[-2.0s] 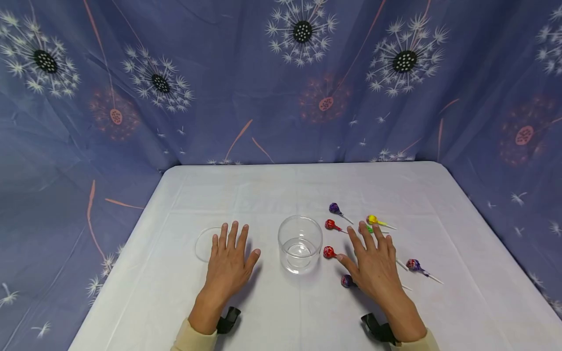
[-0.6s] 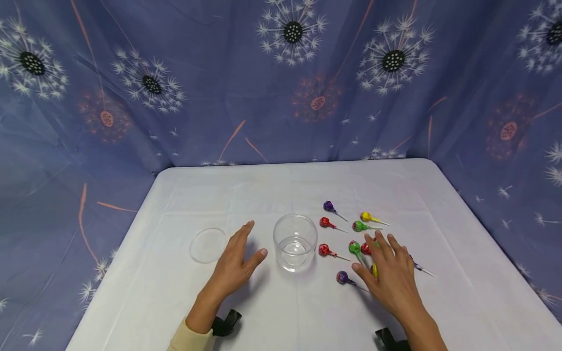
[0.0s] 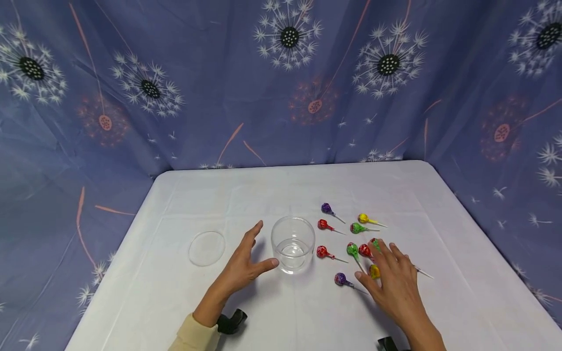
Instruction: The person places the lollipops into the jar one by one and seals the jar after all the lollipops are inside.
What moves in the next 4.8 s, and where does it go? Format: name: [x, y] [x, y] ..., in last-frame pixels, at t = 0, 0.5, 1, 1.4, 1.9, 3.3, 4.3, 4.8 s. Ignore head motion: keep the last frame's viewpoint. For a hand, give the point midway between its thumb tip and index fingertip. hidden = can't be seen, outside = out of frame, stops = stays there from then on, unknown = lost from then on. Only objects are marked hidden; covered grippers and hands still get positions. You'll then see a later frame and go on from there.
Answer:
purple lollipop: [343, 281] [343, 281] [343, 281] [343, 281] [343, 281] [343, 278] [346, 268] [337, 249]
left hand: [274, 242] [282, 243] [288, 241] stops
right hand: [368, 261] [370, 267] [369, 275] [367, 283] [365, 291] [368, 287] [370, 268] [358, 243]

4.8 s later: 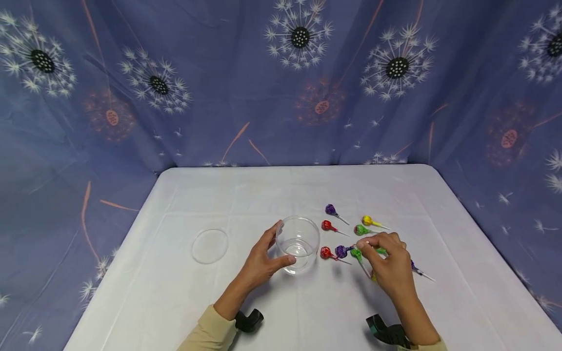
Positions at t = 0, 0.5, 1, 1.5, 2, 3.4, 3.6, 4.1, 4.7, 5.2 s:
purple lollipop: [343, 251] [326, 235] [305, 235] [296, 242] [294, 252] stops
right hand: [365, 245] [344, 224] [315, 223] [300, 233] [298, 235] [372, 241] [388, 248] [399, 271] [400, 283] [401, 285]

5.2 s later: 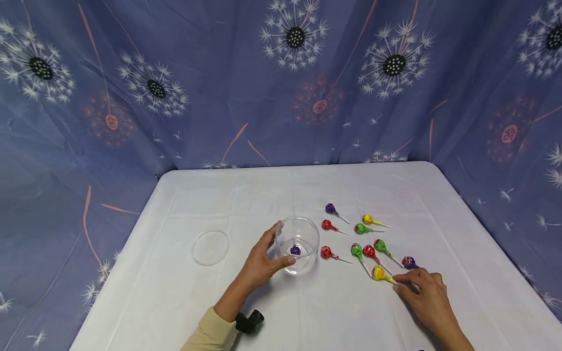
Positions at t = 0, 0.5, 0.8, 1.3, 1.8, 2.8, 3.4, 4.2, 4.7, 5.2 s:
yellow lollipop: [381, 274] [381, 275] [382, 276] [373, 266] [343, 240] [297, 246] [294, 248] stops
right hand: [402, 285] [403, 280] [403, 276] [385, 257] [350, 229] [298, 239] [293, 240] [331, 231] [390, 242] [422, 261]

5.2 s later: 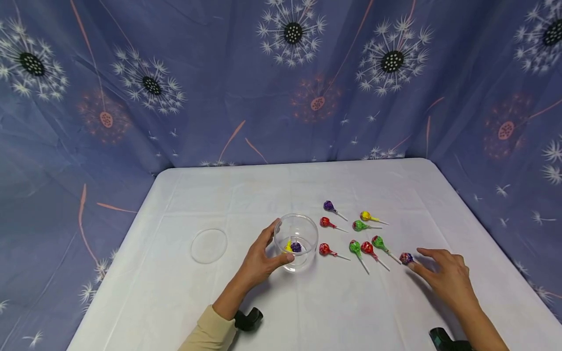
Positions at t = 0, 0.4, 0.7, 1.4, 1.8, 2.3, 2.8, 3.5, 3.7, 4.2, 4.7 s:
purple lollipop with red label: [407, 258] [407, 258] [407, 258] [409, 261] [407, 258] [378, 235] [338, 223] [297, 240] [296, 244] [295, 247] [303, 263]
right hand: [420, 258] [426, 267] [428, 270] [431, 271] [431, 261] [401, 236] [359, 222] [310, 235] [306, 238] [302, 240] [301, 239]

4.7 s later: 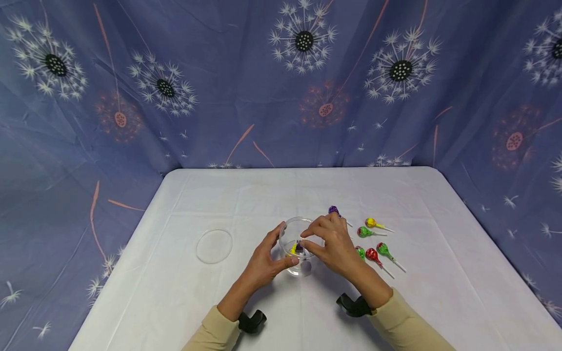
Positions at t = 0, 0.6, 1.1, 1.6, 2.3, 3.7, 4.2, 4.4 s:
green lollipop: [360, 253] [360, 253] [360, 253] [360, 253] [361, 254] [370, 255] [339, 233] [324, 231]
right hand: [306, 241] [334, 237] [368, 250] [378, 264] [371, 273] [379, 248] [347, 224] [330, 222]

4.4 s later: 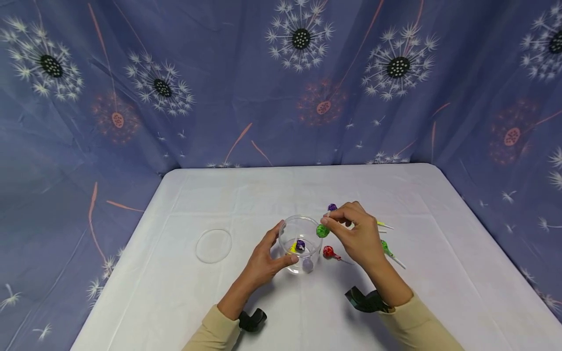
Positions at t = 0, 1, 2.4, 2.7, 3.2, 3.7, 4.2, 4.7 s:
green lollipop: [323, 229] [290, 238] [295, 241] stops
right hand: [329, 220] [293, 229] [357, 224] [377, 235] [390, 253] [390, 262] [391, 266] [391, 260]

